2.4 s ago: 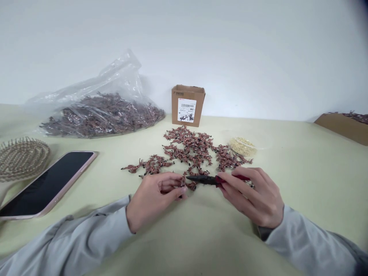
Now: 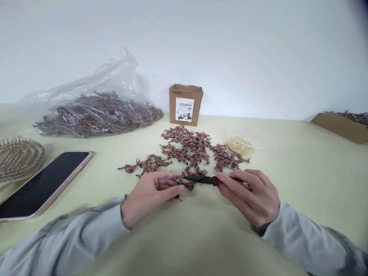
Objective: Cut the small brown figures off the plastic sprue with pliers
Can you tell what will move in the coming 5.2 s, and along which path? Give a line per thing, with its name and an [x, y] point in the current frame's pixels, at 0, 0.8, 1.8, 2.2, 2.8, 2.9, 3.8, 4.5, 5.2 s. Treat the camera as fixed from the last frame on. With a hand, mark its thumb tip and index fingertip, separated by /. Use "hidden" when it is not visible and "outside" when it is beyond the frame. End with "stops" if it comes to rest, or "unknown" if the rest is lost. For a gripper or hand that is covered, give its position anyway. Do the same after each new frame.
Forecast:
red-handled pliers: [210, 180] [210, 180] [210, 187] [211, 186] [212, 182] [212, 182] [210, 183] [212, 194] [213, 187]
left hand: [185, 187]/[183, 177] [187, 187]/[183, 180] [179, 186]/[184, 181] [182, 191]/[185, 178] [183, 186]/[186, 190] [183, 185]/[185, 189] [183, 186]/[183, 190] [182, 191]/[181, 188] [182, 188]/[182, 181]
right hand: [226, 190]/[223, 191] [224, 188]/[223, 188] [219, 199]/[215, 197] [219, 197]/[216, 194] [227, 191]/[224, 192] [228, 191]/[224, 193] [227, 191]/[220, 190] [221, 205]/[219, 203] [221, 198]/[219, 198]

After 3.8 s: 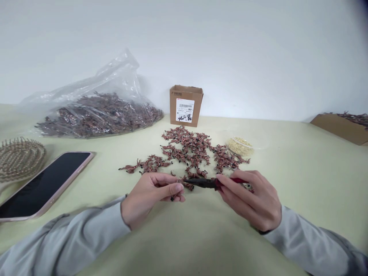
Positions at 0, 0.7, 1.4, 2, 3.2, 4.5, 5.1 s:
red-handled pliers: [210, 183] [213, 194] [213, 186] [213, 191] [213, 196] [212, 201] [211, 202]
small brown plastic figure: [177, 188] [179, 188] [181, 183] [181, 182] [179, 180] [177, 190] [180, 187]
left hand: [184, 186]/[184, 190] [182, 191]/[182, 188] [183, 189]/[182, 182] [182, 186]/[182, 177] [182, 182]/[183, 173] [182, 184]/[188, 188] [182, 183]/[186, 188]
right hand: [227, 192]/[220, 190] [221, 206]/[219, 204] [221, 198]/[219, 198] [219, 203]/[219, 203] [222, 208]/[222, 211] [222, 211]/[221, 215] [221, 216]/[220, 215]

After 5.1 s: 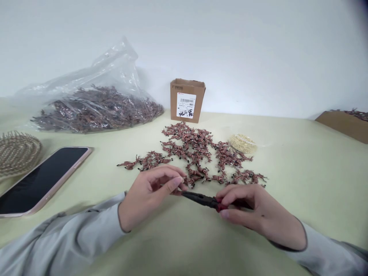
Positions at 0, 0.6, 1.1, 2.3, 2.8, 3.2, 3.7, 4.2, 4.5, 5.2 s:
red-handled pliers: [213, 202] [200, 222] stops
small brown plastic figure: [180, 186] [176, 171] [188, 201] [183, 188] [173, 183] [180, 186] [182, 187] stops
left hand: [181, 181]/[186, 186] [177, 176]/[180, 164] [185, 206]/[198, 203] [189, 196]/[189, 199] [176, 172]/[188, 182] [182, 181]/[191, 184] [186, 185]/[193, 185] [186, 189]/[192, 184] [186, 188]/[194, 188] [186, 187]/[194, 187]
right hand: [222, 216]/[221, 215] [212, 233]/[209, 230] [211, 231]/[205, 226] [231, 137]/[231, 135] [238, 130]/[241, 134] [250, 127]/[250, 131] [246, 126]/[246, 130] [251, 123]/[251, 126] [204, 161]/[204, 162] [200, 180]/[203, 180]

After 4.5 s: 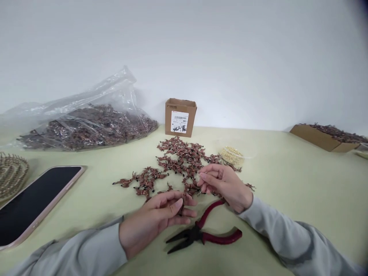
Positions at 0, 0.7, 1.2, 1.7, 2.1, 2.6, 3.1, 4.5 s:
left hand: [185, 202]/[192, 202] [185, 201]/[193, 201] [181, 194]/[192, 196] [180, 193]/[190, 196] [184, 195]/[194, 200] [184, 195]/[195, 199] [186, 199]/[193, 202] [190, 208]/[195, 206]
right hand: [200, 175]/[201, 176] [198, 193]/[200, 193] [197, 190]/[199, 193] [198, 190]/[195, 193] [197, 190]/[193, 190] [193, 193]/[189, 188] [195, 192]/[189, 192] [196, 196]/[192, 201]

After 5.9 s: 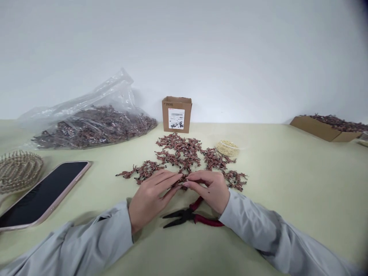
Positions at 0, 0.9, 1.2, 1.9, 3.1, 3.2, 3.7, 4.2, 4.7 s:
small brown plastic figure: [182, 181] [169, 179] [167, 178] [176, 183] stops
left hand: [179, 189]/[187, 178] [176, 181]/[179, 179] [176, 181]/[179, 179] [182, 186]/[182, 181] [182, 186]/[186, 182] stops
right hand: [186, 185]/[186, 183] [224, 134]/[224, 133] [223, 142]/[222, 140] [215, 149]/[213, 152] [183, 178]/[183, 179] stops

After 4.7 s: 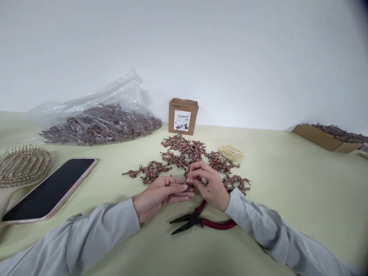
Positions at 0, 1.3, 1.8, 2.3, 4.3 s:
red-handled pliers: [197, 219] [197, 218] [215, 218] [219, 186] [205, 184]
left hand: [189, 186]/[194, 183] [189, 187]/[189, 187] [187, 188]/[187, 186] [189, 189]/[188, 188] [189, 190]/[190, 189]
right hand: [192, 180]/[189, 183] [209, 240]/[206, 214] [229, 228]/[223, 225] [235, 193]/[230, 190] [221, 191]/[217, 187]

